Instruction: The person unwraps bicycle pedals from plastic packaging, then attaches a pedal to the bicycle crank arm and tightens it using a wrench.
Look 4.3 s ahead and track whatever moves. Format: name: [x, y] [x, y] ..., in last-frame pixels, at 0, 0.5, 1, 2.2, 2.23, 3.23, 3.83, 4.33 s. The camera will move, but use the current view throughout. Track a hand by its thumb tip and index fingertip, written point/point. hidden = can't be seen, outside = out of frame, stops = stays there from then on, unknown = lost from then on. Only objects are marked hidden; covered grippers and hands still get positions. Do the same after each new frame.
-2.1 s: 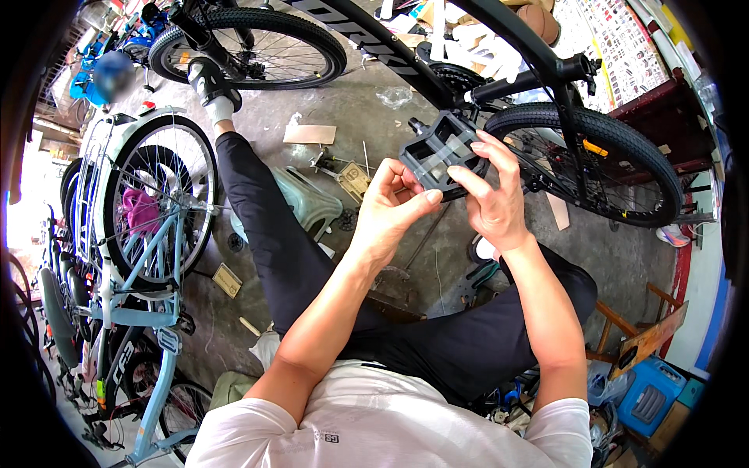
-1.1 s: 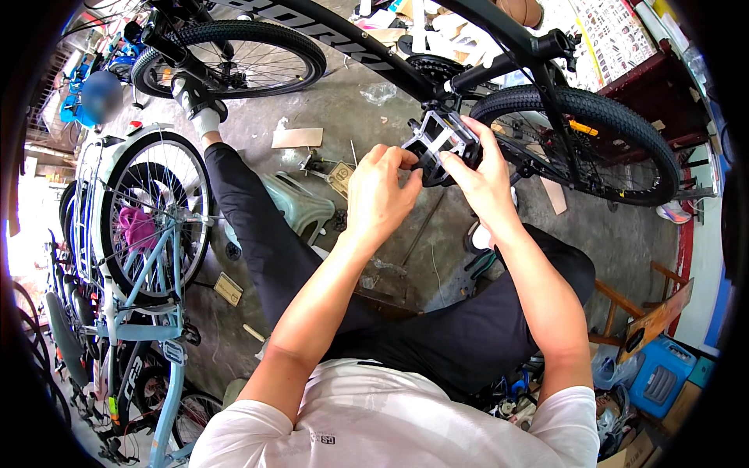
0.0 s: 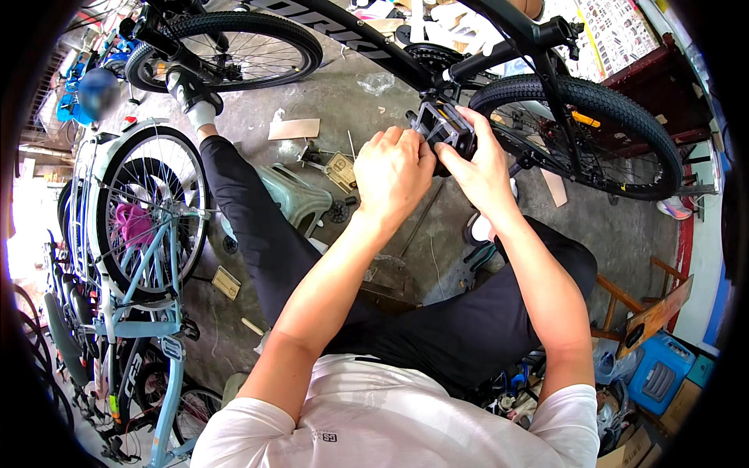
black bicycle pedal: [440, 130] [437, 138] [430, 145] [418, 146] [418, 146] [418, 164] [411, 163] [430, 170]
black bicycle pedal: [453, 140] [453, 145] [448, 150] [429, 177] [428, 177] [432, 177] [431, 176] [444, 163]
clear plastic wrap: [437, 133] [436, 143] [428, 151] [421, 161] [421, 162] [394, 160] [393, 167] [372, 240]
left hand: [420, 146]/[414, 146] [423, 159]/[416, 155] [417, 168]/[407, 156] [417, 166]/[414, 167] [416, 167]/[414, 168] [389, 157]/[395, 163] [396, 166]/[395, 167] [345, 180]/[347, 181]
right hand: [440, 147]/[458, 114] [444, 146]/[461, 109] [436, 152]/[454, 119] [431, 160]/[437, 155] [431, 160]/[437, 155] [451, 129]/[446, 132] [423, 150]/[426, 155] [446, 156]/[446, 149]

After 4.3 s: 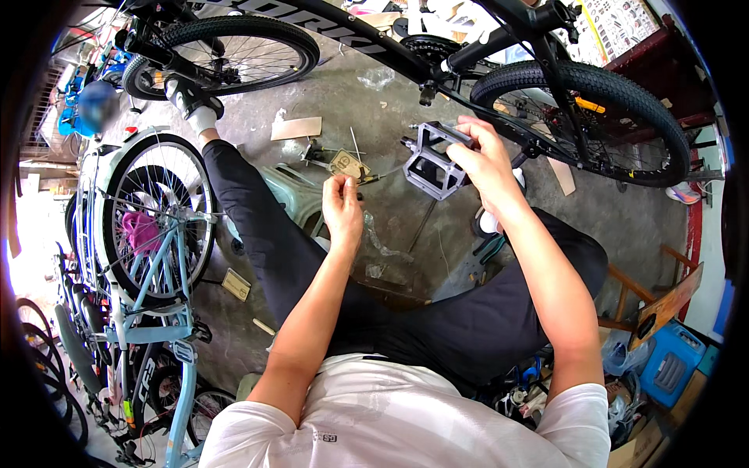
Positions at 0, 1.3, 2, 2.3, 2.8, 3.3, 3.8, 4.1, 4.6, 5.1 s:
black bicycle pedal: [434, 164] [459, 151] [419, 149] [421, 146] [423, 151] [439, 153] [399, 194] [405, 195] [404, 182] [404, 182]
black bicycle pedal: [448, 157] [459, 179] [434, 175] [428, 166] [431, 171] [436, 176] [407, 177] [413, 173] [410, 154] [406, 165]
clear plastic wrap: [378, 238] [389, 256] stops
left hand: [350, 178]/[352, 178] [334, 121]/[336, 131] [412, 170]/[400, 146] [416, 182]/[392, 137] [421, 192]/[389, 132] [426, 189]/[389, 123] [402, 174]/[396, 139] [403, 174]/[396, 135] [396, 171]/[383, 133] [400, 178]/[393, 133]
right hand: [449, 150]/[449, 142] [460, 156]/[456, 116] [448, 164]/[432, 126] [448, 167]/[429, 128] [451, 170]/[430, 130] [446, 174]/[442, 140] [421, 188]/[419, 172] [422, 179]/[427, 180] [425, 165]/[425, 155] [418, 180]/[423, 174]

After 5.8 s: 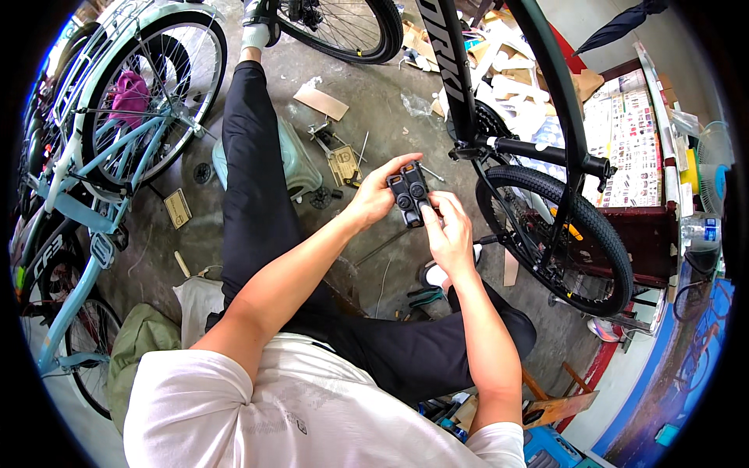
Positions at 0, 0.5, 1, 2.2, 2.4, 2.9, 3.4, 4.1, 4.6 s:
black bicycle pedal: [403, 199] [403, 199] [403, 200] [410, 198] [421, 194] [421, 196] [436, 204] [421, 199] [430, 197]
black bicycle pedal: [417, 187] [416, 188] [416, 188] [424, 188] [435, 185] [433, 185] [446, 204] [415, 214] [424, 213]
left hand: [407, 191]/[421, 157] [405, 192]/[421, 158] [404, 192]/[420, 160] [405, 193]/[417, 160] [402, 196]/[420, 156] [409, 195]/[421, 151] [426, 182]/[424, 173] [407, 180]/[402, 202] [414, 178]/[412, 208]
right hand: [426, 209]/[428, 204] [426, 208]/[428, 200] [426, 208]/[429, 200] [411, 219]/[435, 195] [423, 215]/[447, 193] [425, 214]/[447, 189] [466, 191]/[449, 190] [456, 182]/[429, 208] [464, 181]/[439, 217]

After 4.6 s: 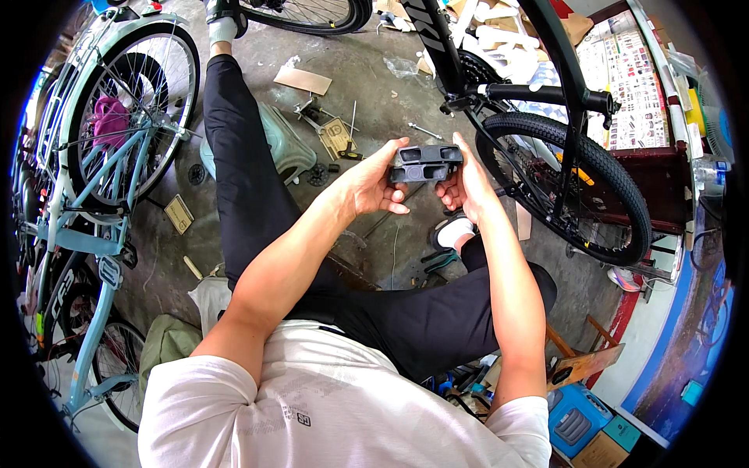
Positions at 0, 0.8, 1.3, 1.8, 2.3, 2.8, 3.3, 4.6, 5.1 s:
black bicycle pedal: [426, 156] [426, 151] [421, 129] [426, 140] [406, 153] [387, 150] hidden [429, 99] [429, 99]
black bicycle pedal: [421, 173] [426, 164] [415, 146] [420, 154] [418, 184] [445, 196] [434, 193] [404, 167] [411, 178]
left hand: [405, 138]/[408, 170] [407, 155]/[402, 125] [404, 148]/[403, 104] [401, 159]/[398, 119] [395, 162]/[397, 144] [377, 153]/[368, 160] [389, 138]/[378, 140] [387, 176]/[390, 160] [399, 175]/[398, 166]
right hand: [460, 134]/[438, 176] [439, 158]/[448, 117] [440, 170]/[433, 132] [438, 172]/[435, 133] [437, 182]/[432, 157] [457, 195]/[456, 181] [439, 207]/[438, 184] [423, 178]/[418, 155] [430, 172]/[431, 151]

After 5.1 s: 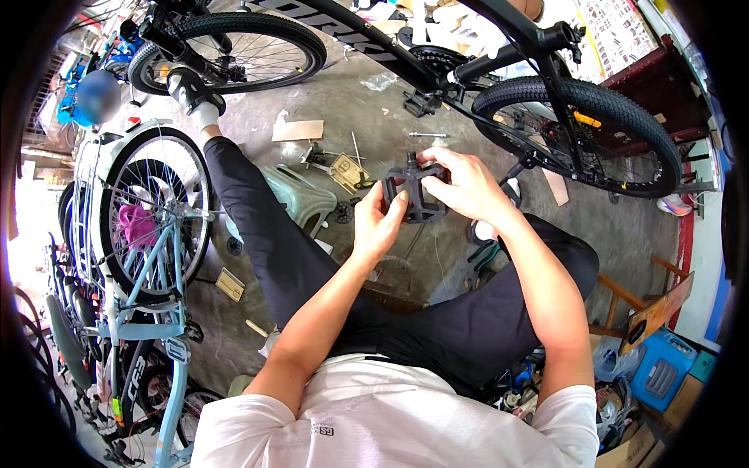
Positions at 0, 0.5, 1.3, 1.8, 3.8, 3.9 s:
black bicycle pedal: [415, 193] [468, 166] [452, 206] [449, 209] [444, 163] [444, 163]
silver open-end wrench: [324, 168] [324, 168] [319, 166] [313, 159] [387, 160] [387, 160]
left hand: [405, 193]/[402, 184] [379, 240]/[375, 244] [333, 175]/[326, 172] [328, 174]/[318, 177] [398, 161]/[403, 146] [399, 161]/[403, 146]
right hand: [428, 182]/[424, 160] [464, 166]/[465, 138] [452, 216]/[444, 191] [451, 226]/[441, 202] [437, 160]/[450, 143] [438, 160]/[450, 143]

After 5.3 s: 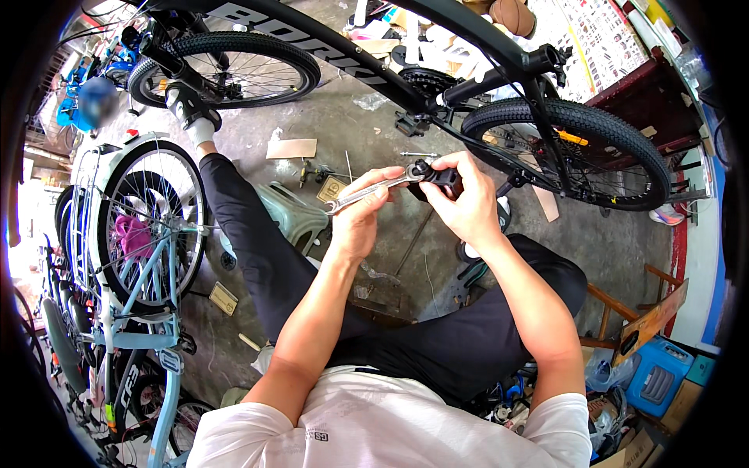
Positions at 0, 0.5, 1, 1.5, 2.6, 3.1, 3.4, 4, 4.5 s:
black bicycle pedal: [435, 185] [424, 198] [419, 210] [429, 204] [453, 192] [431, 186] [516, 169] [512, 274] [515, 274]
silver open-end wrench: [374, 188] [366, 176] [389, 165] [405, 162] [376, 238] [404, 236] [448, 233] hidden hidden
left hand: [386, 192]/[395, 168] [371, 181]/[390, 171] [388, 165]/[395, 177] [406, 158]/[411, 170] [380, 218]/[376, 213] [419, 205]/[429, 180] [493, 175]/[495, 160] [513, 261]/[521, 258] [512, 260]/[521, 259]
right hand: [427, 183]/[441, 168] [421, 198]/[433, 180] [418, 216]/[429, 192] [427, 209]/[438, 184] [447, 180]/[456, 166] [448, 153]/[434, 155] [575, 160]/[576, 139] [509, 330]/[505, 330] [495, 330]/[498, 334]

